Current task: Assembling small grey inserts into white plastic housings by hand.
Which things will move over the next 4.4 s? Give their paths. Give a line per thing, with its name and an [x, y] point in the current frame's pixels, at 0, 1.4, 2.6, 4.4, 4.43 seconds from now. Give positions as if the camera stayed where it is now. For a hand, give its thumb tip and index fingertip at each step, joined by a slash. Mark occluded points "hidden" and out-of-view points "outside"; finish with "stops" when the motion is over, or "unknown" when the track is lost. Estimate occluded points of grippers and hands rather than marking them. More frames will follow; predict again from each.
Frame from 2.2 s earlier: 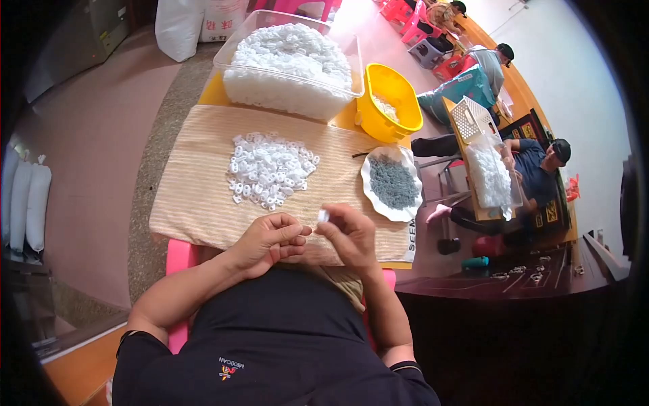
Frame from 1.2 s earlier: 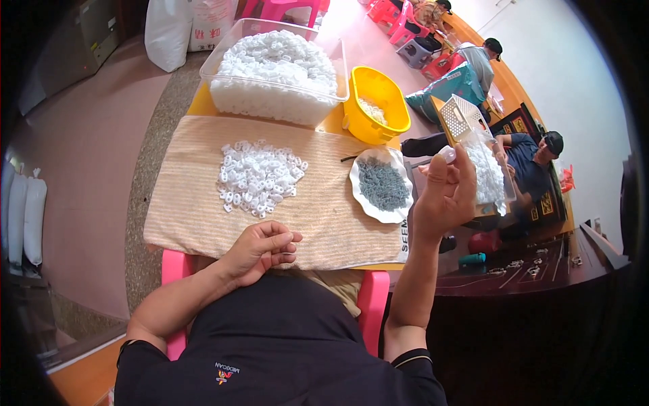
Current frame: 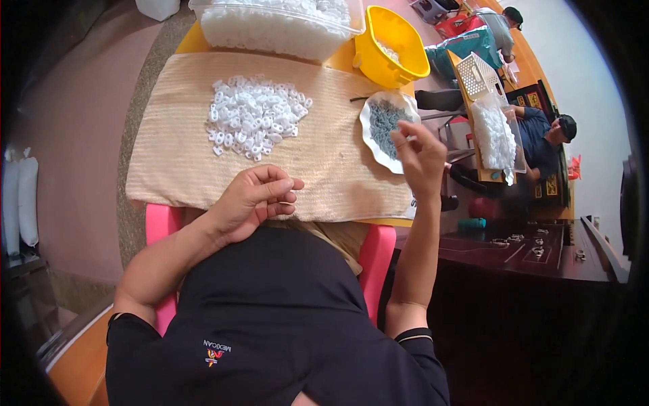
left hand: [285, 180]/[287, 181] [293, 191]/[297, 186] [260, 160]/[257, 151] [270, 169]/[265, 156] [270, 168]/[264, 156]
right hand: [394, 134]/[398, 124] [300, 204]/[302, 195] [307, 184]/[304, 177] [302, 182]/[301, 180] [302, 182]/[301, 180]

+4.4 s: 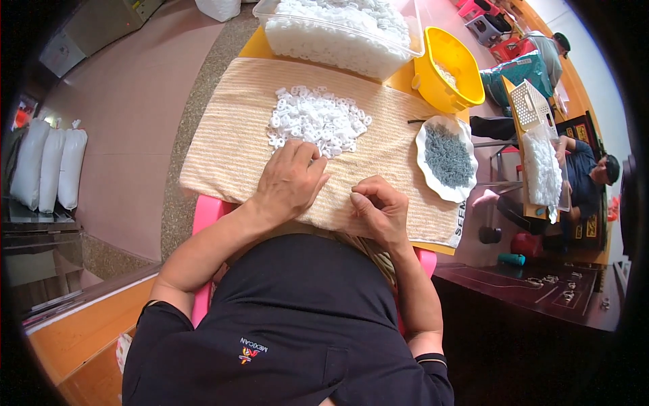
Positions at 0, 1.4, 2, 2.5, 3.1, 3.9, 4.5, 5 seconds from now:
left hand: [326, 178]/[322, 165] [329, 178]/[326, 173] [338, 191]/[341, 181] [340, 198]/[344, 191] stops

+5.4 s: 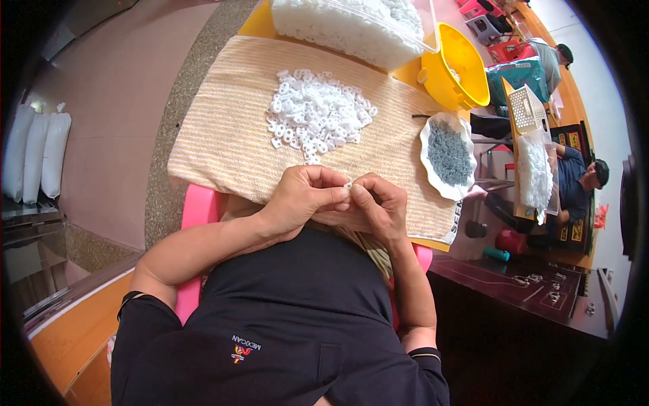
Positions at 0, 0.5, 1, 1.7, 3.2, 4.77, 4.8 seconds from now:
white plastic housing: hidden hidden hidden [342, 147] [361, 158] [362, 180] [362, 180]
right hand: [355, 187]/[352, 193] [364, 168]/[361, 159] [347, 153]/[346, 145] [353, 152]/[354, 143] [372, 163]/[371, 153] [363, 190]/[361, 170] [363, 190]/[361, 170]

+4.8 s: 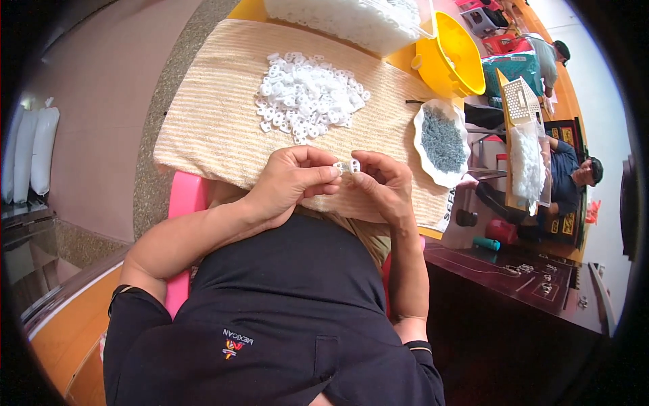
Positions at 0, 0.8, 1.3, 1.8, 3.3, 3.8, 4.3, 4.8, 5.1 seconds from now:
white plastic housing: [354, 165] [351, 169] [348, 171] [347, 172] [347, 179] [342, 178] hidden hidden hidden
left hand: [333, 169]/[333, 163] [333, 170]/[334, 164] [335, 173]/[336, 166] [337, 174]/[338, 168] [340, 179]/[338, 177] [339, 180]/[334, 179] [335, 170]/[336, 176] [339, 172]/[339, 177] [340, 176]/[341, 180]
right hand: [355, 176]/[353, 155] [352, 179]/[350, 157] [348, 182]/[345, 160] [348, 180]/[344, 163] [349, 189]/[343, 169] [343, 191]/[336, 173] [442, 127]/[443, 123] [395, 111]/[396, 102] [351, 133]/[357, 121]

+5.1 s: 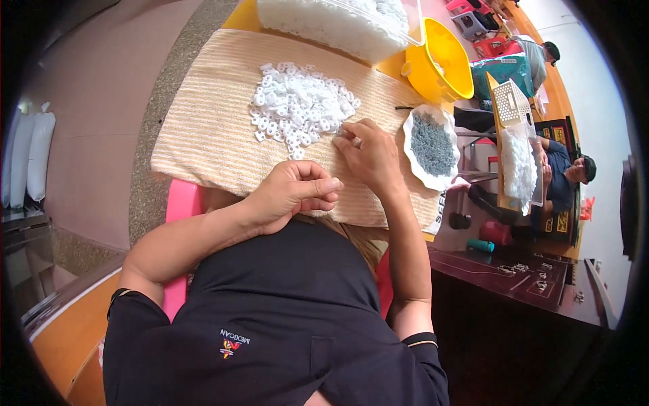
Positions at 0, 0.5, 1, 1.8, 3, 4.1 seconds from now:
right hand: [342, 139]/[347, 128] [347, 142]/[350, 137] [339, 184]/[335, 181] [338, 183]/[334, 177] [404, 160]/[415, 151] [406, 157]/[408, 154]

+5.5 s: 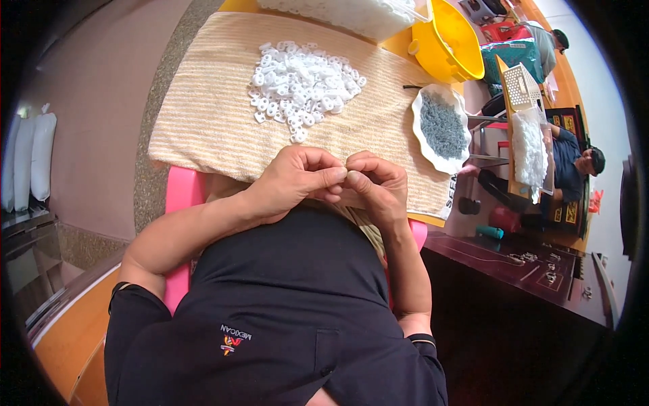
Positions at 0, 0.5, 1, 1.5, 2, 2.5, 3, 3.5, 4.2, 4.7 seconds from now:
left hand: [341, 171]/[344, 175] [341, 172]/[342, 175] [336, 166]/[336, 170] [338, 171]/[338, 174] [339, 175]/[340, 176] [339, 169]/[339, 172] [334, 168]/[333, 173] [331, 170]/[333, 168] [333, 171]/[340, 162] [335, 170]/[340, 163]
right hand: [350, 177]/[348, 170] [349, 172]/[346, 175] [369, 165]/[369, 161] [386, 159]/[382, 160] [348, 174]/[344, 175] [349, 173]/[345, 170] [343, 172]/[340, 172] [345, 169]/[342, 170] stops

